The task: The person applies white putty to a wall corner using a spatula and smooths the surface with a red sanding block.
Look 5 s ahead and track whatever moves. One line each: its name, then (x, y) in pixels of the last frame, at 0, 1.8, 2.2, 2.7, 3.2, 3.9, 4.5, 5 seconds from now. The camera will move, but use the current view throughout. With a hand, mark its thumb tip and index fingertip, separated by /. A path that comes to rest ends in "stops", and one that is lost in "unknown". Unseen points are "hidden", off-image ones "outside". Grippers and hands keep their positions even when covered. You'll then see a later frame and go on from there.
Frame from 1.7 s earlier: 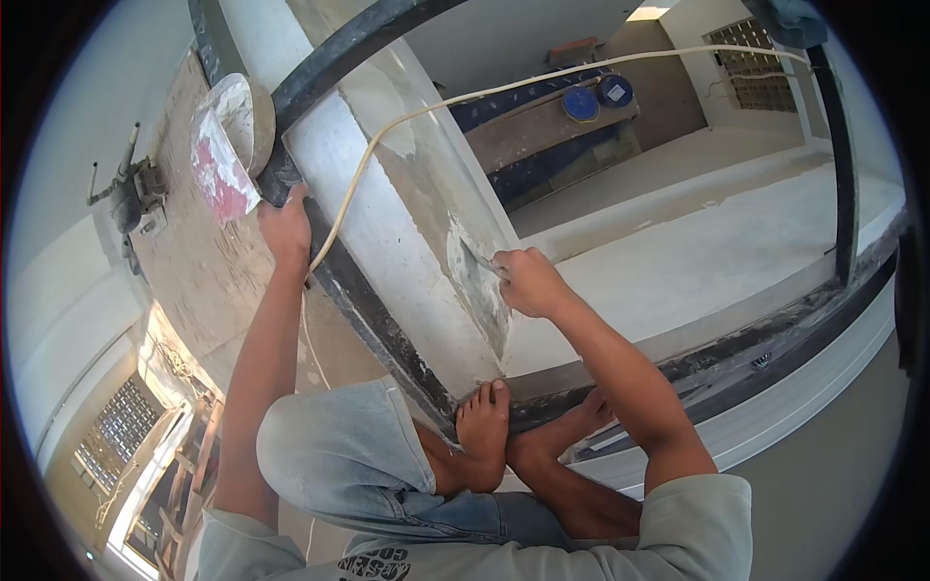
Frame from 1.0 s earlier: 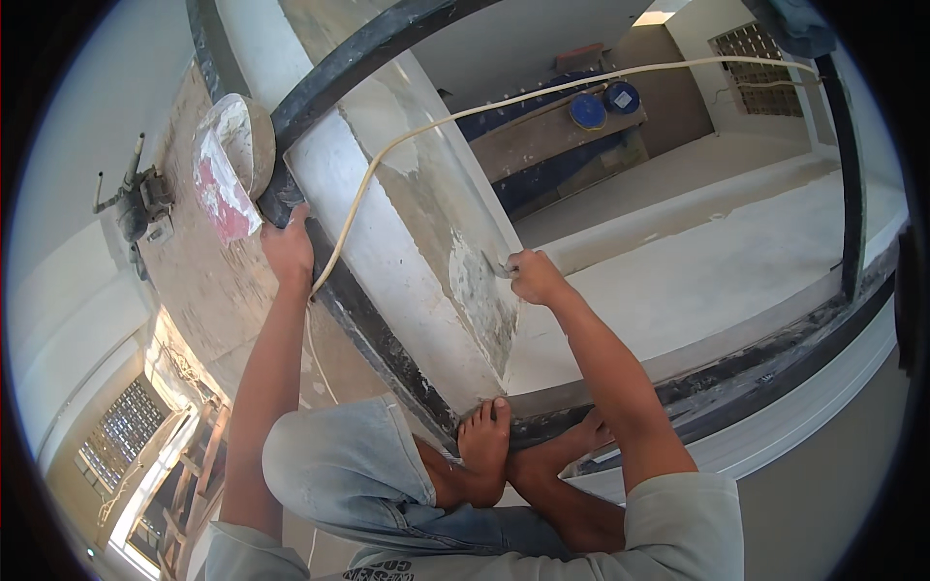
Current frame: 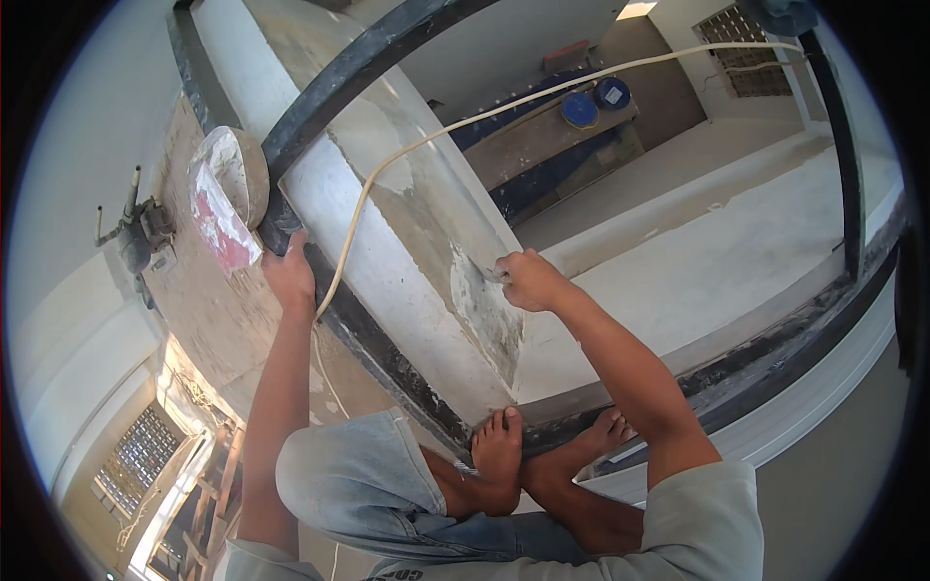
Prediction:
metal putty knife with yellow-green handle: (491, 273) (452, 256) (446, 228) (449, 241) (458, 268) (541, 379) (510, 372) (450, 306)
left hand: (300, 218)/(287, 215) (289, 233)/(282, 232) (289, 234)/(282, 234) (295, 235)/(281, 232) (295, 230)/(278, 232) (304, 221)/(285, 230) (309, 216)/(287, 230) (312, 214)/(293, 231)
right hand: (518, 274)/(504, 262) (495, 274)/(481, 257) (481, 244)/(467, 230) (484, 262)/(465, 242) (501, 287)/(482, 269) (595, 385)/(574, 372) (532, 398)/(523, 354) (474, 345)/(472, 303)

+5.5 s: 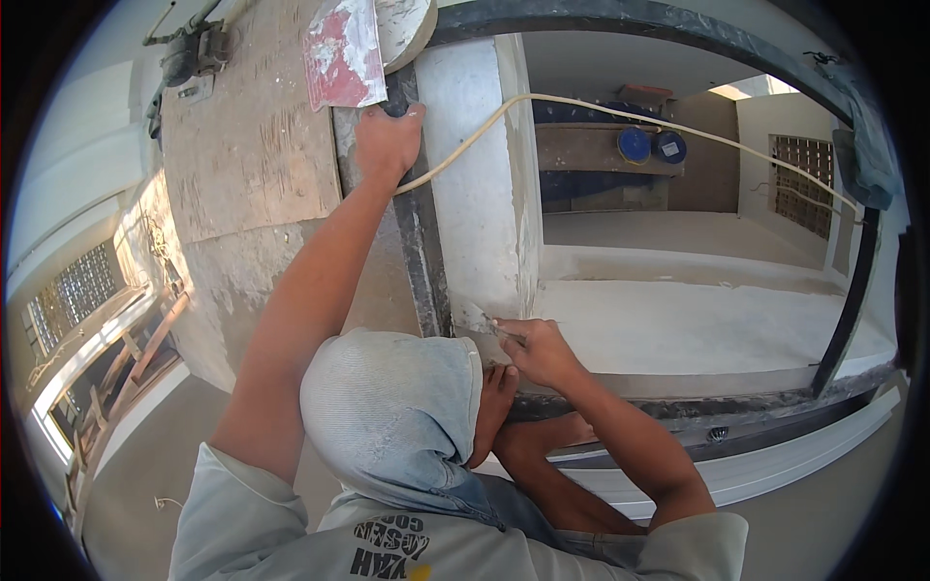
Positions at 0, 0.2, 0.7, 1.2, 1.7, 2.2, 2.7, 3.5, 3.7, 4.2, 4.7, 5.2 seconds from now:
metal putty knife with yellow-green handle: (487, 322) (520, 334) (543, 239) (488, 199) (525, 102) (682, 95) (758, 257) (660, 308) (679, 330) (651, 163) (420, 143) (393, 159)
flat red putty-stained scraper: (344, 58) (344, 58) (344, 58) (344, 58) (344, 58) (344, 58) (344, 58) (344, 58) (344, 58) (280, 86) (266, 174) (269, 122)
left hand: (419, 104)/(380, 111) (413, 101)/(373, 106) (420, 105)/(378, 110) (424, 108)/(389, 115) (432, 104)/(404, 120) (425, 109)/(391, 119) (430, 99)/(397, 103) (388, 136)/(394, 146) (334, 113)/(348, 118) (322, 115)/(325, 116) (350, 196)/(348, 188) (375, 144)/(371, 133)
right hand: (516, 344)/(505, 321) (547, 347)/(531, 330) (580, 274)/(568, 254) (529, 204)/(527, 190) (558, 122)/(559, 124) (700, 141)/(700, 134) (757, 308)/(781, 279) (653, 332)/(665, 316) (671, 350)/(684, 337) (681, 221)/(695, 185) (438, 174)/(464, 156) (444, 122)/(457, 112)

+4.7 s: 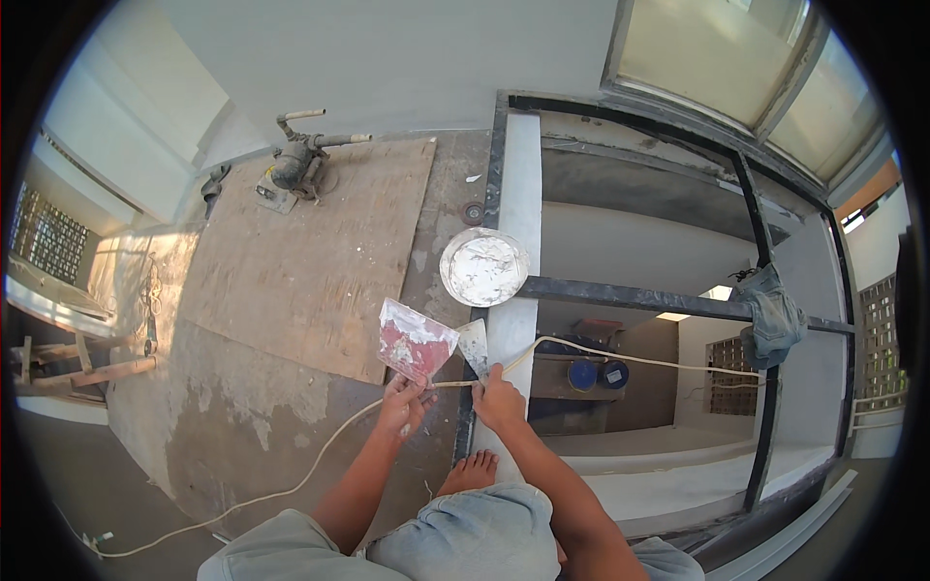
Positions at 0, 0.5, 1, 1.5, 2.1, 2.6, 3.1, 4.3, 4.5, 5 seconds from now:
flat red putty-stained scraper: (416, 343) (456, 321) (595, 318) (622, 353) (617, 354) (591, 369) (579, 379) (557, 413) (564, 415) (597, 404)
round bowl of white putty: (484, 267) (484, 267) (484, 267) (481, 266) (531, 270) (564, 321) (531, 315) (548, 334) (559, 343) (465, 264)
left hand: (419, 377)/(416, 371) (458, 351)/(454, 342) (443, 286)/(429, 284) (453, 260)/(454, 262) (491, 240)/(490, 225) (549, 334)/(527, 282) (487, 284)/(502, 286) (536, 303)/(522, 295) (530, 324)/(526, 312) (420, 247)/(443, 248)
right hand: (477, 381)/(494, 373) (503, 351)/(504, 345) (597, 332)/(599, 320) (635, 351)/(640, 335) (614, 342)/(619, 321) (583, 352)/(583, 334) (585, 365)/(583, 345) (550, 399)/(542, 385) (562, 401)/(553, 387) (606, 394)/(601, 371)

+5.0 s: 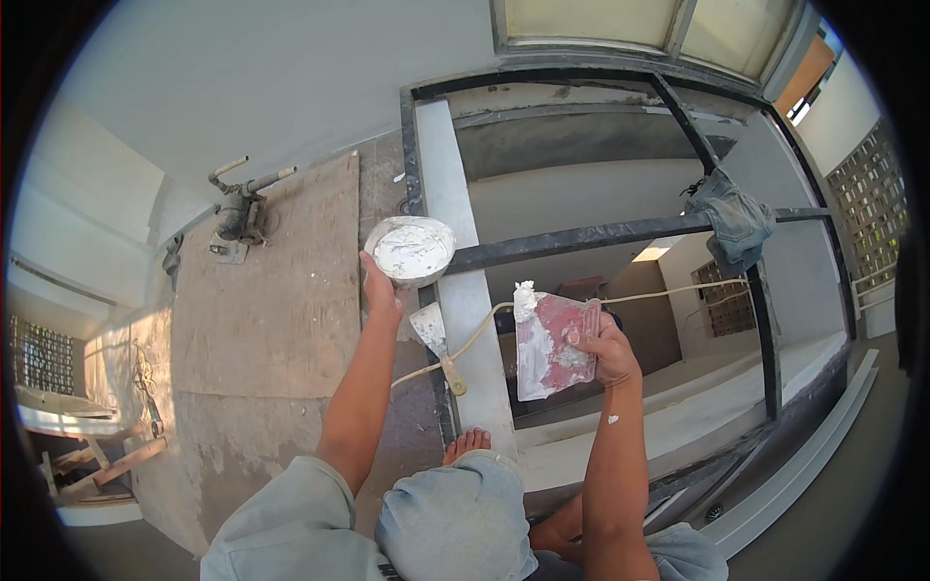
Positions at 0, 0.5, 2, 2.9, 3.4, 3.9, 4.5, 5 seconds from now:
flat red putty-stained scraper: (554, 343) (553, 377) (545, 463) (549, 444) (525, 453) (539, 416) (521, 436) (525, 458)
left hand: (363, 248)/(387, 243) (375, 257)/(392, 260) (536, 225)/(519, 212) (546, 232)/(519, 226) stops
right hand: (571, 334)/(562, 313) (560, 380)/(548, 359) (553, 444)/(545, 447) (552, 427)/(549, 432) (525, 440)/(520, 444) (538, 399)/(530, 403) (528, 419)/(522, 425) (524, 438)/(520, 444)

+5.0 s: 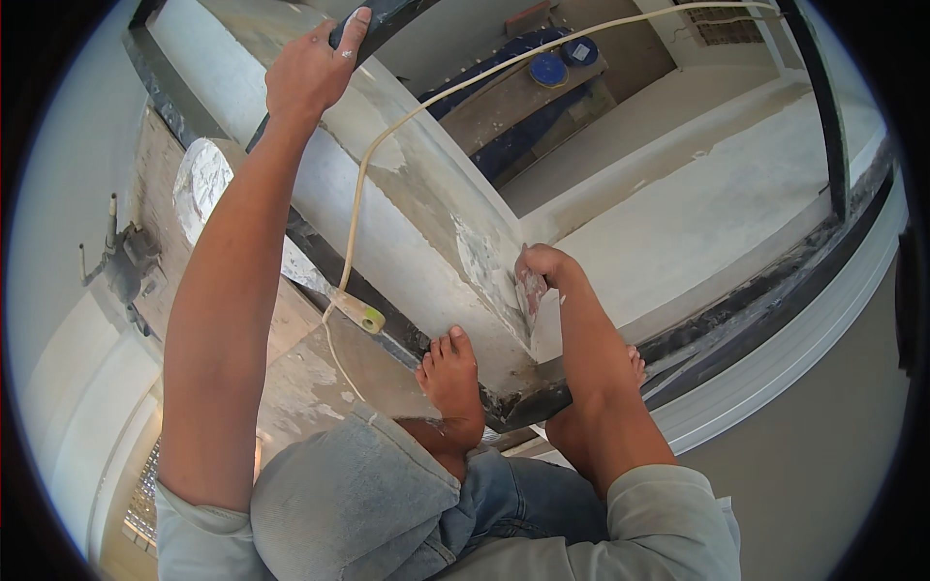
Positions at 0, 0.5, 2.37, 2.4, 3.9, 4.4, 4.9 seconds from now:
flat red putty-stained scraper: (529, 288) (516, 212) (511, 267) (508, 260) (535, 262) (522, 256) (496, 221)
left hand: (368, 13)/(332, 24) (365, 12)/(332, 27) (364, 7)/(332, 38) (364, 9)/(333, 40) (311, 18)/(288, 15) (359, 3)/(332, 42) (358, 5)/(322, 54)
right hand: (518, 264)/(517, 271) (504, 198)/(497, 202) (503, 239)/(499, 245) (497, 233)/(493, 239) (530, 232)/(535, 245) (519, 246)/(520, 253) (498, 222)/(496, 219)

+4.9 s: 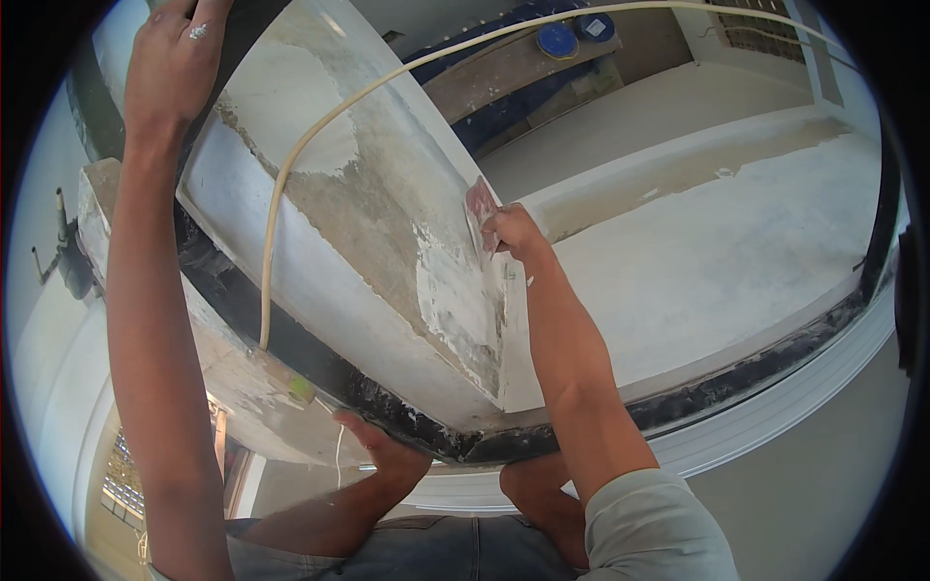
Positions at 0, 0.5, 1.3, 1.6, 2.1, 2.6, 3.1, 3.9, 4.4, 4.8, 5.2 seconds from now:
flat red putty-stained scraper: (482, 216) (529, 242) (501, 253) (470, 182) (524, 260) (513, 251) (498, 177) (466, 153) (523, 214) (512, 243) (510, 267)
left hand: outside/(223, 14) outside/(224, 12) outside/(200, 28) outside/(223, 15) outside/(225, 13) outside/(247, 2) outside/(226, 16) outside/(230, 15) outside/(225, 19) outside/(234, 7) outside
right hand: (485, 219)/(484, 212) (531, 235)/(529, 234) (484, 236)/(491, 246) (478, 184)/(472, 185) (524, 249)/(518, 250) (512, 248)/(506, 250) (504, 179)/(495, 178) (477, 166)/(469, 164) (524, 232)/(520, 221) (515, 254)/(517, 246) (519, 290)/(520, 283)

